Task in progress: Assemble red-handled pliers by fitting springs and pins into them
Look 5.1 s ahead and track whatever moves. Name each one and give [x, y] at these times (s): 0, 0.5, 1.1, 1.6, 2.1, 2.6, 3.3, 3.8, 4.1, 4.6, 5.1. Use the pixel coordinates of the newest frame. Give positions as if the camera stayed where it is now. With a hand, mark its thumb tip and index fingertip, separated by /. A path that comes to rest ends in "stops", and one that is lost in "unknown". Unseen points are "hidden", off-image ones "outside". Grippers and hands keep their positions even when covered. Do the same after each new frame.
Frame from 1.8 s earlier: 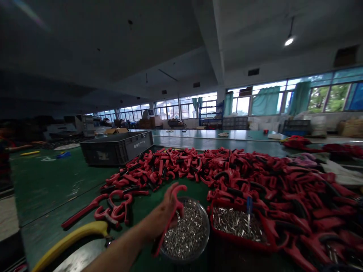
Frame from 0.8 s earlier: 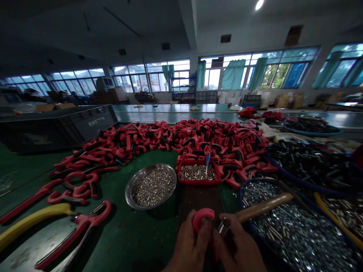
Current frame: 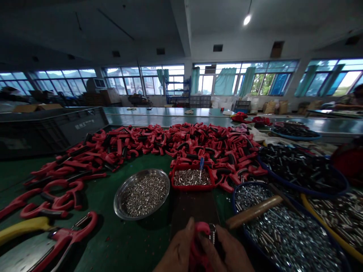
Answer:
red-handled pliers: [201, 246] [200, 249] [201, 264] [195, 232] [192, 220] [190, 215] [190, 215] [192, 219] stops
left hand: [196, 239]/[198, 224] [199, 236]/[204, 235] [203, 257]/[203, 246] [205, 227]/[196, 206] [205, 254]/[191, 198] [190, 195]/[186, 186] [182, 171]/[183, 170] [190, 207]/[193, 208] [191, 206]/[191, 207] [195, 206]/[192, 207] [198, 238]/[194, 215]

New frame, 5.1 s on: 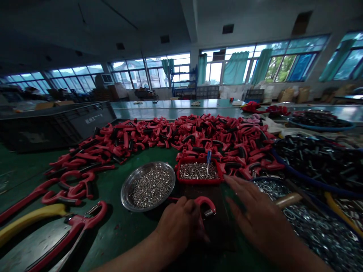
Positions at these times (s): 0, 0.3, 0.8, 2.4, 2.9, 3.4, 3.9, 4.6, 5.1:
red-handled pliers: [200, 216] [199, 214] [198, 228] [196, 218] [196, 218] [196, 218] [202, 221] stops
left hand: [206, 235]/[201, 211] [205, 250]/[200, 209] [208, 207]/[197, 223] [148, 190]/[152, 189] [154, 187]/[155, 187] [156, 184]/[158, 185] [192, 211]/[193, 211] stops
right hand: [232, 202]/[220, 182] [230, 224]/[211, 211] [228, 223]/[215, 218] [156, 186]/[159, 182] [160, 184]/[162, 183] [199, 188]/[193, 190] [215, 200]/[214, 203] [218, 202]/[215, 205] [218, 203]/[216, 205]

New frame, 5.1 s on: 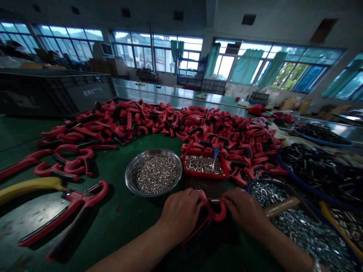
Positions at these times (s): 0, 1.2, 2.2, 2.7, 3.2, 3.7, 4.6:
red-handled pliers: [210, 213] [210, 213] [210, 220] [207, 212] [205, 212] [206, 210] [214, 211]
left hand: [200, 202]/[199, 202] [201, 202]/[201, 203] [216, 203]/[209, 207] [193, 197]/[196, 195] [187, 204]/[192, 201] [195, 203]/[202, 201] [211, 211]/[222, 198]
right hand: [225, 198]/[221, 200] [229, 198]/[220, 199] [213, 205]/[208, 204] [216, 207]/[211, 209] [217, 208]/[209, 207] [230, 226]/[209, 208] [232, 238]/[216, 219]

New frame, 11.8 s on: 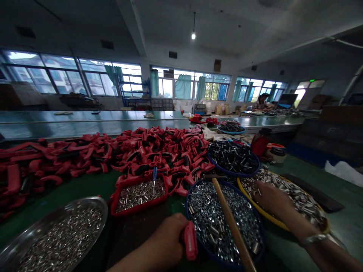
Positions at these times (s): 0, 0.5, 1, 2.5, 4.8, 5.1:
red plier handle half: [190, 240] [209, 211] [216, 208] [154, 245] [171, 248] [201, 221]
metal cutter insert: hidden [264, 188] [240, 203] [189, 236] [214, 183] [239, 196]
left hand: [193, 245]/[193, 240] [202, 215]/[204, 209] [211, 213]/[212, 208] [172, 244]/[173, 244] [176, 255]/[177, 255] [197, 224]/[201, 222]
right hand: [257, 193]/[253, 184] [262, 187]/[255, 184] [243, 203]/[235, 198] [187, 244]/[184, 230] [214, 178]/[210, 181] [240, 193]/[238, 191]

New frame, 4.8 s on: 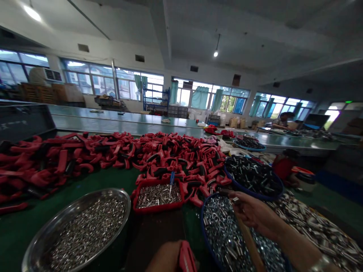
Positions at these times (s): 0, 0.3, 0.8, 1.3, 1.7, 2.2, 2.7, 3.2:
red plier handle half: [187, 258] [218, 236] [228, 222] [208, 235] [198, 243] [193, 258] [188, 255] [185, 261]
metal cutter insert: [234, 199] [263, 218] [263, 225] [236, 233] [223, 240] [220, 240] [201, 252] [201, 261]
small metal coil spring: hidden hidden hidden [227, 247] [219, 247] [215, 243] [196, 254] [194, 260]
left hand: [192, 266]/[192, 267] [214, 238]/[217, 238] [229, 228]/[230, 226] [229, 236]/[224, 242] [220, 251]/[215, 254] outside/[205, 263] [196, 266]/outside outside/[194, 270]
right hand: [235, 194]/[230, 195] [265, 215]/[262, 213] [267, 224]/[260, 221] [238, 230]/[232, 226] [223, 234]/[219, 240] [214, 242]/[209, 236] [205, 257]/[196, 248] [200, 263]/[191, 253]

